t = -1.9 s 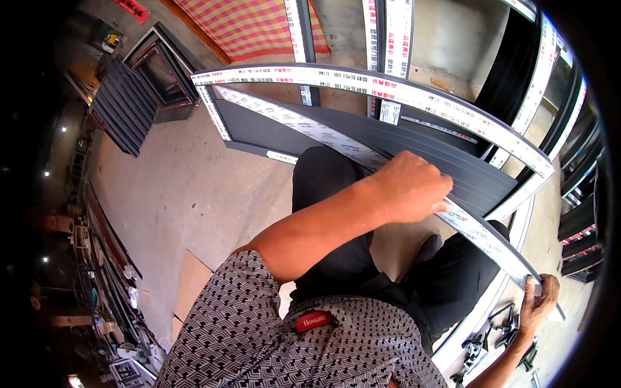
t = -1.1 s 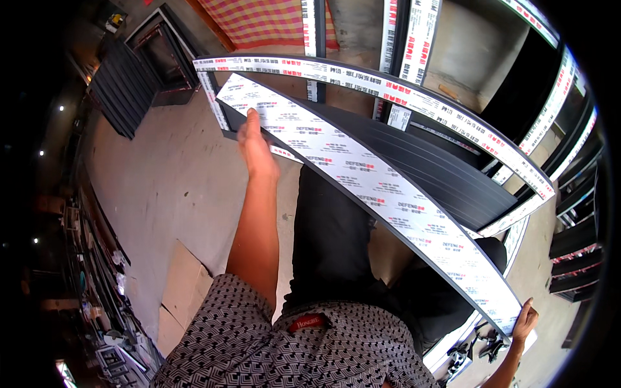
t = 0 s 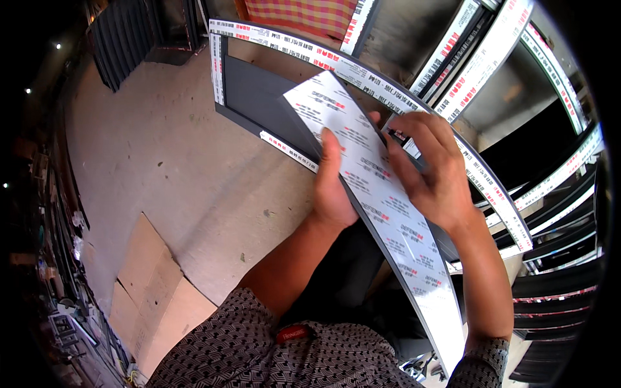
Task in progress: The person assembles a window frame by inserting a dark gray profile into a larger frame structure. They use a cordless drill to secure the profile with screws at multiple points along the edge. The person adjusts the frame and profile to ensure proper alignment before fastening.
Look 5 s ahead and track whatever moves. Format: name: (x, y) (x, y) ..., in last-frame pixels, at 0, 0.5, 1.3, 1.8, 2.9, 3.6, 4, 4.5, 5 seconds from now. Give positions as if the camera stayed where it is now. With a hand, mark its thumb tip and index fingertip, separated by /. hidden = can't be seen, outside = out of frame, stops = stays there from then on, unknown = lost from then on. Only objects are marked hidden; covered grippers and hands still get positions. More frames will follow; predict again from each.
left hand: (315, 130)/(380, 116) (341, 148)/(387, 128) (344, 152)/(392, 134) (345, 157)/(390, 136) (350, 155)/(385, 148) (357, 149)/(393, 150) (349, 149)/(397, 150) (354, 154)/(391, 132) (333, 154)/(377, 121)
right hand: (401, 151)/(400, 127) (321, 111)/(300, 93) (349, 91)/(349, 78) (345, 85)/(346, 83) (341, 83)/(343, 82) (339, 82)/(347, 83) (340, 80)/(345, 81) (344, 91)/(344, 83) (431, 147)/(425, 137)

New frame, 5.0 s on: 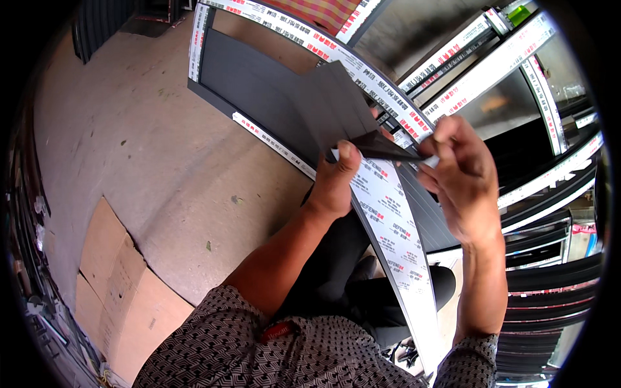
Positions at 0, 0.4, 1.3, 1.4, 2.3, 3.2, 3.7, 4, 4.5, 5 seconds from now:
long dark gray profile slat: (396, 242) (391, 225) (393, 226) (394, 228) (413, 256) (423, 273) (430, 278) (426, 278) stops
white printed protective film with black backing: (394, 233) (412, 258) (408, 247) (410, 248) (437, 313) (437, 299) (446, 328) (429, 367) (428, 328) (440, 290)
left hand: (341, 147)/(377, 116) (342, 132)/(358, 103) (334, 115)/(322, 88) (405, 172)/(410, 149) (409, 195)/(385, 189) (432, 269)/(438, 254) (436, 266)/(432, 254) (428, 268)/(424, 258) (432, 274)/(433, 260) (423, 275)/(438, 264)
right hand: (437, 151)/(435, 142) (514, 316)/(521, 304) (400, 255)/(413, 249) (401, 255)/(412, 255) (496, 372)/(493, 371) (490, 360)/(487, 354) outside unknown

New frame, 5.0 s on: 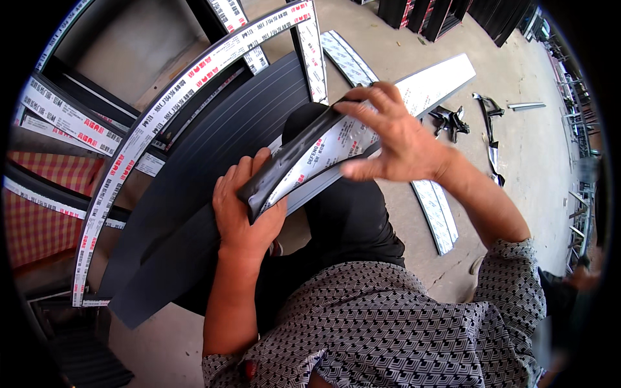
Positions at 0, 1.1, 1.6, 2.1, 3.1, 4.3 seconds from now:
long dark gray profile slat: (286, 179) (326, 159) (334, 145) (345, 146) (358, 149) (333, 141)
white printed protective film with black backing: (315, 150) (342, 87) (487, 74) (546, 71) (325, 107) (335, 166)
left hand: (281, 180)/(268, 157) (336, 180)/(302, 126) (337, 175)/(303, 115) (342, 175)/(315, 113) (329, 164)/(307, 117) (352, 171)/(340, 141)
right hand: (347, 178)/(347, 106) (361, 88)/(338, 110) unknown

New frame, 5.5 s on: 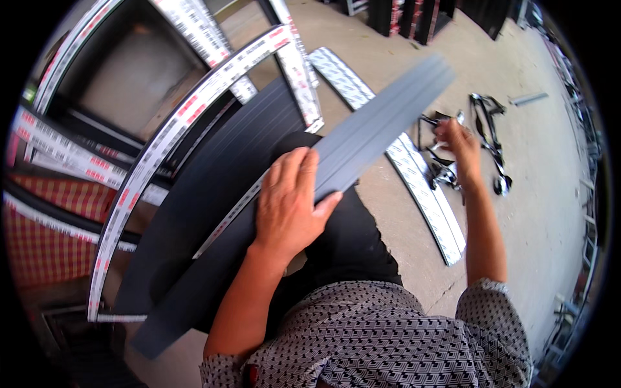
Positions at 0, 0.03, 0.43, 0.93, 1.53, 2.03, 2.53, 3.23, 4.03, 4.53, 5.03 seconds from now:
long dark gray profile slat: (315, 177) (319, 178) (286, 213) (201, 211) (193, 187) (180, 190) (184, 198) (201, 200) (195, 187) (209, 188) (200, 176)
left hand: (332, 194)/(313, 150) (333, 195)/(315, 151) (282, 261)/(238, 209) (211, 231)/(174, 202) (181, 219)/(158, 199) (170, 222)/(148, 203) (172, 222)/(152, 206) (180, 216)/(166, 201) (166, 210)/(158, 193) (180, 204)/(171, 186) (171, 192)/(162, 173)
right hand: (457, 120)/(444, 126) (442, 123)/(426, 131) (380, 118)/(365, 115) (388, 76)/(368, 73) (374, 38)/(365, 45) (348, 42)/(343, 60) (332, 53)/(333, 68) (356, 62)/(353, 72) (342, 50)/(341, 59) (355, 55)/(355, 66) (343, 34)/(342, 46)

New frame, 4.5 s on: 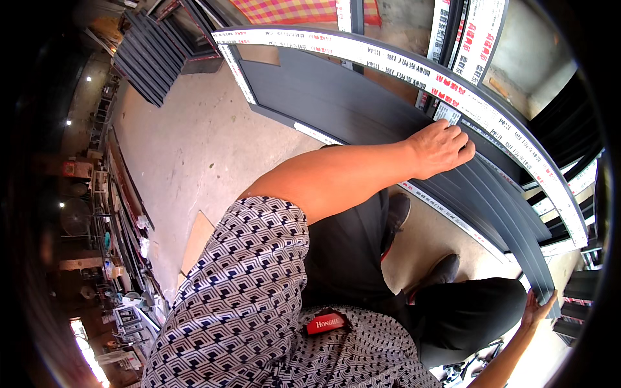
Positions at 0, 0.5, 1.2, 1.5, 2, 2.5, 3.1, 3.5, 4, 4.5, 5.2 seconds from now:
long dark gray profile slat: (448, 167) (456, 152) (466, 170) (468, 173) (470, 181) (475, 190) (479, 194) (481, 193) (482, 197) (475, 195) (484, 186)
left hand: (444, 153)/(465, 143) (455, 140)/(476, 130) (476, 159)/(496, 149) (475, 162)/(496, 151) (473, 164)/(497, 154) (473, 170)/(492, 159) (483, 178)/(504, 167) (476, 186)/(504, 163) (476, 180)/(501, 161) (459, 151)/(465, 144) (375, 79)/(374, 75)
right hand: (556, 290)/(548, 285) (571, 274)/(563, 269) (572, 293)/(564, 290) (571, 303)/(565, 299) (570, 319)/(563, 316) (567, 326)/(560, 325) (565, 327)/(560, 326) (564, 331)/(561, 332) (562, 332)/(558, 331) (558, 336)/(552, 335) (557, 334)/(550, 332)

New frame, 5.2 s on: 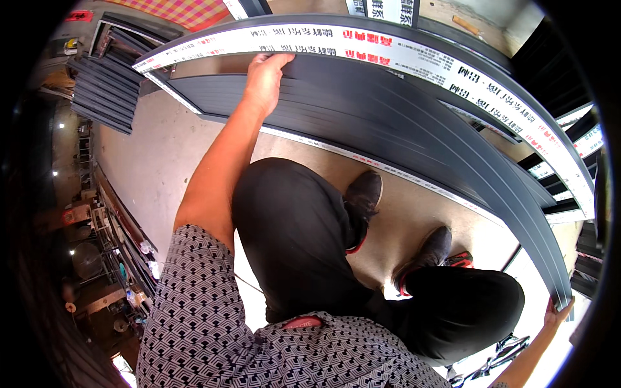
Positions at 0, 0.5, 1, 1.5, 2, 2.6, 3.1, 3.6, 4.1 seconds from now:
long dark gray profile slat: (461, 144) (468, 142) (459, 131) (455, 135) (455, 133) (475, 143) (472, 143) (449, 135) (440, 129)
left hand: (290, 55)/(290, 50) (292, 55)/(288, 45) (281, 58)/(274, 48) (288, 60)/(286, 49) (295, 60)/(298, 51) (292, 62)/(290, 47) (299, 60)/(299, 52) (303, 73)/(304, 65) (289, 68)/(291, 64)
right hand: (573, 295)/(566, 292) (580, 283)/(572, 280) (587, 271)/(581, 270) (581, 283)/(577, 282) (581, 276)/(574, 275) (579, 248)/(571, 242) (574, 234)/(567, 226) (571, 228)/(563, 223) (570, 229)/(562, 223)

